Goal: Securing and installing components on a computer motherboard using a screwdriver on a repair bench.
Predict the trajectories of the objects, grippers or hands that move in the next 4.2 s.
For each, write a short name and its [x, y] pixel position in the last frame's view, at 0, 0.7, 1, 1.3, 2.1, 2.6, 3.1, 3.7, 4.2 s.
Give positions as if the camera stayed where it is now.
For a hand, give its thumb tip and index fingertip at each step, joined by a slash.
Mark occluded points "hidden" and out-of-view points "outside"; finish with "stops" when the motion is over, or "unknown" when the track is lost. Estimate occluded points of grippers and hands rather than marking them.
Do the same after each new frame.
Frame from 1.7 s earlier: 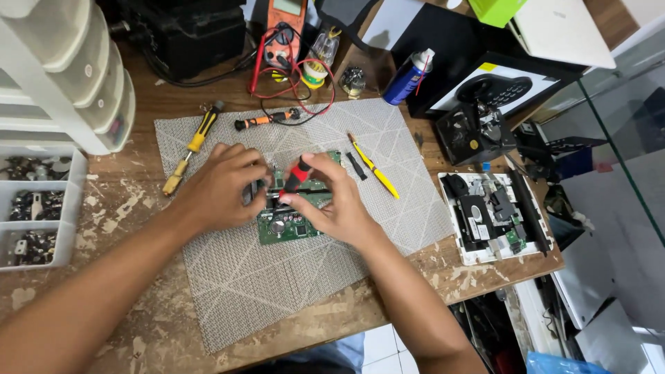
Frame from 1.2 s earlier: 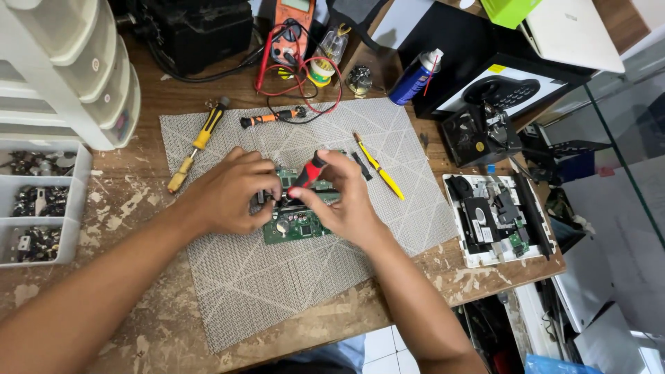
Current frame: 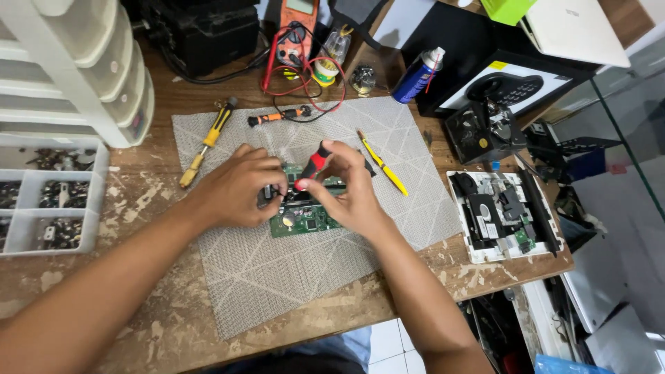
left hand: [276, 200]/[279, 198] [273, 200]/[276, 198] [274, 200]/[279, 198] [276, 192]/[279, 191] [280, 186]/[278, 176] [279, 191]/[280, 179] stops

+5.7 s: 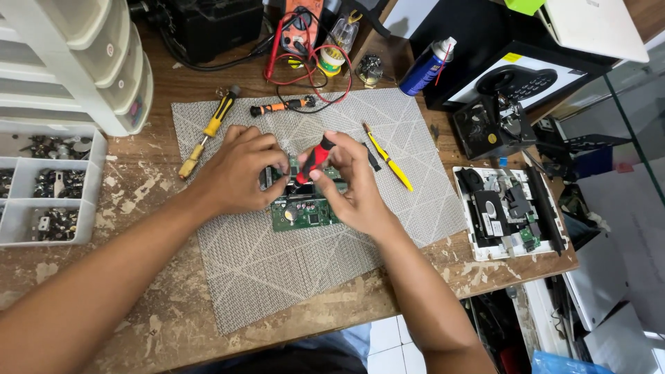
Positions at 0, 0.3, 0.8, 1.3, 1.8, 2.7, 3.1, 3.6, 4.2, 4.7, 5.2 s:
red and black precision screwdriver: [313, 162] [313, 163] [344, 139] [342, 137] [339, 137] [352, 131] [353, 131] [352, 130] [352, 130] [355, 132] [356, 154]
left hand: [283, 181]/[282, 176] [283, 181]/[281, 177] [283, 172]/[287, 165] [293, 173]/[297, 163] [295, 179]/[299, 171] [264, 156]/[266, 153] [265, 153]/[265, 152] [262, 153]/[265, 151] [261, 150]/[268, 147] [258, 126]/[258, 122] [286, 188]/[290, 179]
right hand: [313, 175]/[326, 134] [311, 176]/[326, 131] [342, 141]/[381, 103] [355, 127]/[376, 108] [351, 129]/[373, 108] [360, 125]/[389, 102] [360, 126]/[390, 102] [360, 127]/[390, 103] [361, 126]/[391, 102] [362, 125]/[394, 102] [344, 155]/[387, 122]

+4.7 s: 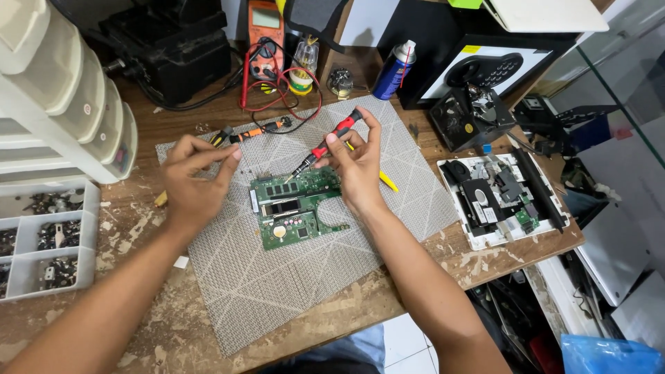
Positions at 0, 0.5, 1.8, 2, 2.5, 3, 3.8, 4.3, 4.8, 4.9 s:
red and black precision screwdriver: [327, 143] [326, 165] [292, 175] [291, 175] [276, 174] [283, 175] [285, 173] [287, 171] stops
left hand: [234, 153]/[233, 149] [269, 206]/[271, 198] [280, 225]/[274, 190] [283, 226]/[275, 189] [283, 223]/[275, 182] [284, 231]/[274, 186] [282, 229]/[274, 187] stops
right hand: [332, 137]/[360, 110] [316, 167]/[349, 130] [286, 185]/[305, 150] [283, 186]/[304, 151] [271, 185]/[279, 152] [277, 186]/[285, 148] [284, 185]/[292, 146] [285, 185]/[301, 143] [292, 182]/[304, 144] [291, 180]/[304, 140]

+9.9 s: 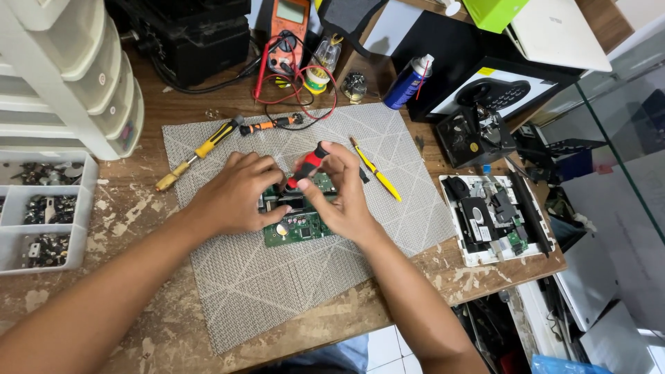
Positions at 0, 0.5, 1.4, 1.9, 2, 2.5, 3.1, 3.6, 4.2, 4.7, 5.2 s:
red and black precision screwdriver: [306, 169] [307, 168] [305, 169] [316, 160] [326, 153] [334, 147] [334, 148] [342, 141] stops
left hand: [289, 213]/[277, 193] [286, 213]/[278, 189] [287, 212]/[276, 194] [285, 213]/[281, 189] [288, 212]/[285, 187] [284, 190]/[286, 180] [281, 187]/[284, 186] [238, 155]/[239, 152] [237, 158]/[241, 160] [239, 160]/[240, 161] [275, 179]/[275, 167]
right hand: [301, 182]/[321, 142] [303, 180]/[328, 141] [311, 181]/[326, 146] [313, 166]/[344, 127] [325, 158]/[359, 119] [343, 144]/[374, 120] [342, 145]/[375, 119] [348, 140]/[385, 116] stops

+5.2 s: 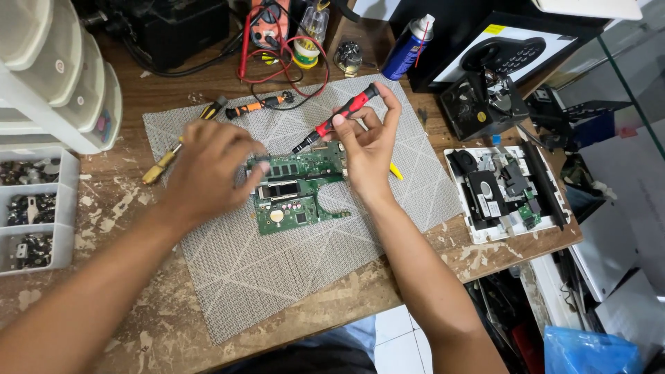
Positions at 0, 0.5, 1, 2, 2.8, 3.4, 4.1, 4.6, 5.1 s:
red and black precision screwdriver: [336, 118] [332, 137] [322, 154] [317, 163] [316, 167] [317, 159] [317, 163] [316, 160] [316, 169]
left hand: [263, 163]/[263, 150] [285, 231]/[287, 179] [285, 230]/[285, 197] [284, 228]/[288, 204] [284, 229]/[288, 204] [284, 228]/[290, 204] [285, 230]/[293, 205] stops
right hand: [340, 118]/[380, 86] [328, 138]/[367, 96] [308, 161]/[333, 128] [302, 174]/[327, 151] [295, 184]/[319, 156] [302, 175]/[327, 146] [310, 175]/[326, 140] [306, 173]/[327, 138] [308, 179]/[317, 142]

